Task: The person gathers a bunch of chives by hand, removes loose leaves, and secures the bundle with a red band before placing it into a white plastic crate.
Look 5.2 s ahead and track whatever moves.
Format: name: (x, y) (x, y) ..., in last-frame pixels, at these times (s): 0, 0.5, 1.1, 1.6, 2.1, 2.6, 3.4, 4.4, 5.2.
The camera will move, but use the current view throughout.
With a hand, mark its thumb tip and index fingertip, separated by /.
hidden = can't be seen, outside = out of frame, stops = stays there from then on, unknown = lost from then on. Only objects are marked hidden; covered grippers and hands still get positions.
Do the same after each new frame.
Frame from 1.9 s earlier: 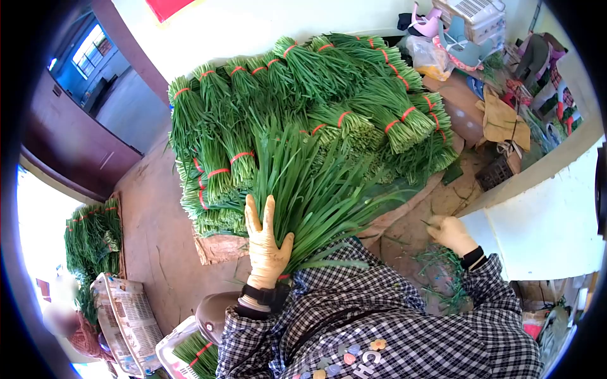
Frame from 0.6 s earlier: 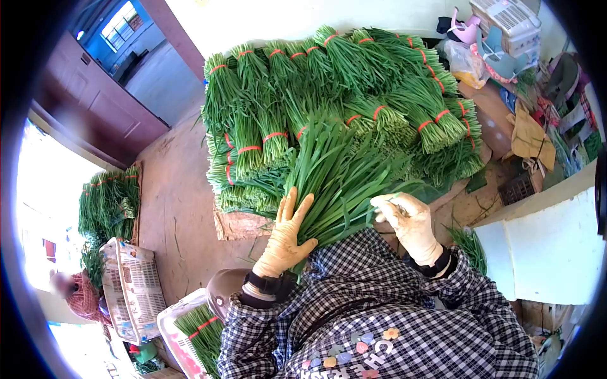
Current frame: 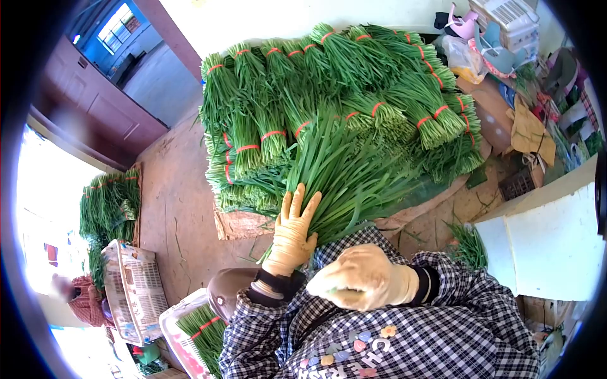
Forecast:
chive bundle with red band: (334, 194) (323, 193) (362, 225) (358, 226) (281, 245) (149, 344) (238, 378) (214, 362) hidden
left hand: (310, 234)/(317, 190) (301, 206)/(284, 189) (330, 256)/(347, 244) (314, 289)/(313, 279) (307, 256)/(290, 219) (183, 357)/(155, 340) outside (222, 366)/(203, 363) (290, 267)/(278, 245)
right hand: (326, 290)/(320, 283) (449, 226)/(452, 222) (376, 219)/(371, 195) (388, 211)/(381, 194) (425, 146)/(414, 144) (355, 171)/(341, 169) (278, 226)/(278, 219) (338, 176)/(333, 172) (301, 139)/(317, 109)

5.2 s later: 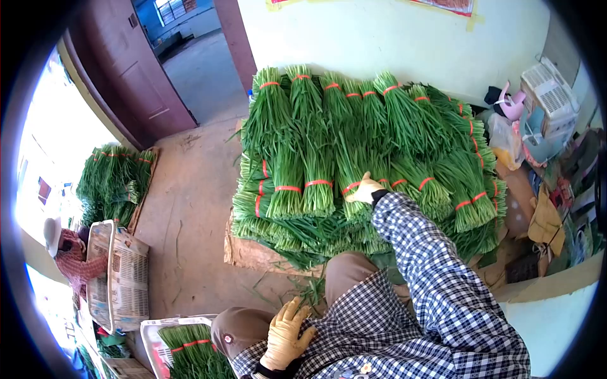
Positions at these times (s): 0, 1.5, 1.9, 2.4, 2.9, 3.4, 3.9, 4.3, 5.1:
chive bundle with red band: (352, 172) (261, 268) (266, 263) (314, 266) (391, 291) (386, 286) (384, 286) (391, 284) (380, 291)
left hand: (314, 328)/(307, 305) (253, 309)/(270, 286) (279, 308)/(264, 288) (310, 310)/(296, 292) (361, 315)/(362, 291) (365, 315)/(366, 290) (365, 315)/(369, 289) (371, 314)/(374, 281) (357, 314)/(367, 305)
right hand: (348, 196)/(370, 168) (280, 334)/(284, 331) (292, 321)/(300, 260) (340, 297)/(337, 278) (414, 342)/(407, 325) (464, 291)/(464, 279) (451, 285)/(441, 276) (447, 279)/(443, 274) (457, 287)/(450, 279)

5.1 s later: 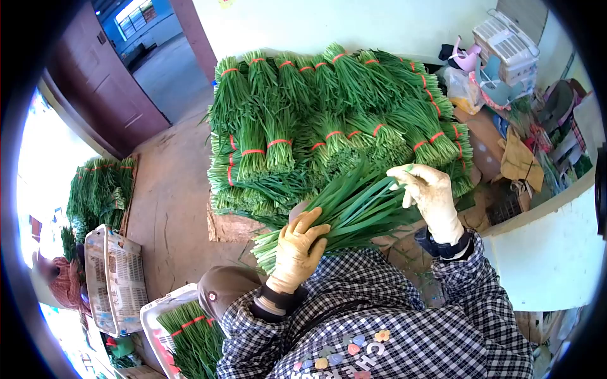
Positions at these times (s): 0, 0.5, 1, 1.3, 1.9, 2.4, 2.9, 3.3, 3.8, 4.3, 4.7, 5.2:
chive bundle with red band: (340, 216) (335, 217) (340, 202) (350, 208) (348, 210) (352, 212) (334, 213) (336, 206) (333, 205) (337, 205) stops
single chive stalk: (394, 182) (366, 180) (386, 210) (313, 243) hidden hidden hidden hidden hidden hidden hidden hidden
left hand: (318, 237)/(325, 224) (324, 235)/(327, 224) (311, 235)/(303, 205) (310, 233)/(309, 208) (325, 229)/(318, 203) (334, 215)/(327, 198) (307, 203)/(307, 193) (316, 203)/(311, 190) (316, 203)/(312, 190) (321, 201)/(317, 188) (335, 203)/(324, 189) (320, 193)/(319, 183)
right hand: (396, 177)/(388, 173) (369, 194)/(364, 176) (334, 228)/(327, 223) (319, 255)/(325, 254) (462, 269)/(466, 267) (385, 220)/(371, 208) (391, 227)/(384, 223) (410, 166)/(409, 153) (372, 181)/(368, 174) (377, 192)/(374, 183) (374, 198)/(374, 202) (345, 244)/(336, 223)

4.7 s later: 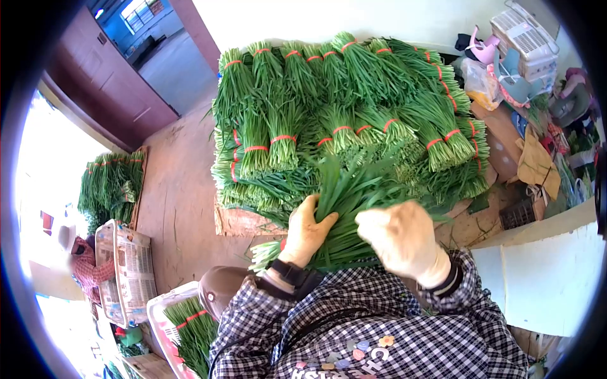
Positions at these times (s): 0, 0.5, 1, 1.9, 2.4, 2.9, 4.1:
chive bundle with red band: (341, 213) (341, 215) (346, 220) (328, 210) (333, 209) (334, 204) (344, 197)
left hand: (334, 212)/(323, 195) (317, 202)/(317, 189) (332, 247)/(314, 212) (310, 219)/(307, 212) (315, 222)/(303, 206) (324, 226)/(325, 206) (332, 213)/(330, 208)
right hand: (370, 219)/(370, 222) (339, 261)/(330, 239) (349, 255)/(339, 233) (356, 234)/(354, 207) (369, 173)/(368, 167) (345, 224)/(332, 215) (337, 213)/(338, 206)

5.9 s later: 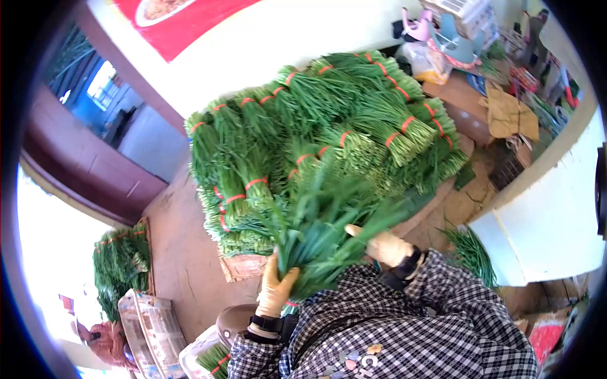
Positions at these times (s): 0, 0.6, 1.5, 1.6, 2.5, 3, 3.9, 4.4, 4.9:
chive bundle with red band: (318, 242) (296, 257) (227, 336) (195, 364) outside outside outside outside outside
left hand: (296, 266)/(284, 245) (286, 271)/(281, 262) (291, 294)/(255, 259) (272, 298)/(230, 267) outside outside outside outside outside
right hand: (357, 250)/(348, 226) (340, 258)/(326, 250) (341, 216)/(331, 192) (329, 180)/(320, 172) outside outside outside outside outside

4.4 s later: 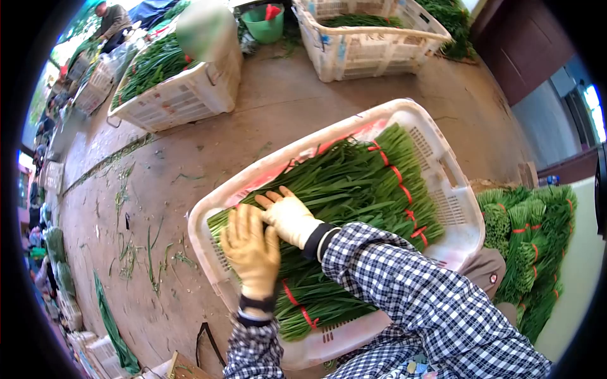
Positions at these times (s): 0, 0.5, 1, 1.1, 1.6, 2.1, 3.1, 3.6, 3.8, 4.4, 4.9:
chive bundle with red band: (294, 201) (297, 195) (293, 207) (325, 201) hidden hidden hidden hidden hidden (413, 272) (413, 272)
chive bundle with red band: (502, 366) (502, 366) (502, 366) (502, 366) (502, 366) (502, 366) (499, 369) outside (517, 356) (515, 271) (516, 273)
left hand: (273, 229)/(254, 210) (254, 216)/(242, 202) (262, 211)/(248, 194) (310, 205)/(297, 182) (403, 229)/(403, 212) (517, 284)/(522, 271) (511, 316)/(518, 308) (514, 320)/(516, 315) (517, 335)/(508, 337) (524, 266)/(524, 267) (524, 270)/(526, 266)
right hand: (266, 218)/(248, 203) (283, 217)/(267, 205) (506, 234)/(506, 211) (519, 254)/(522, 234) (517, 322)/(522, 313) (506, 363)/(511, 363) (491, 376)/outside outside (506, 378)/(508, 366) (527, 337)/(532, 330) (518, 330)/(517, 332)

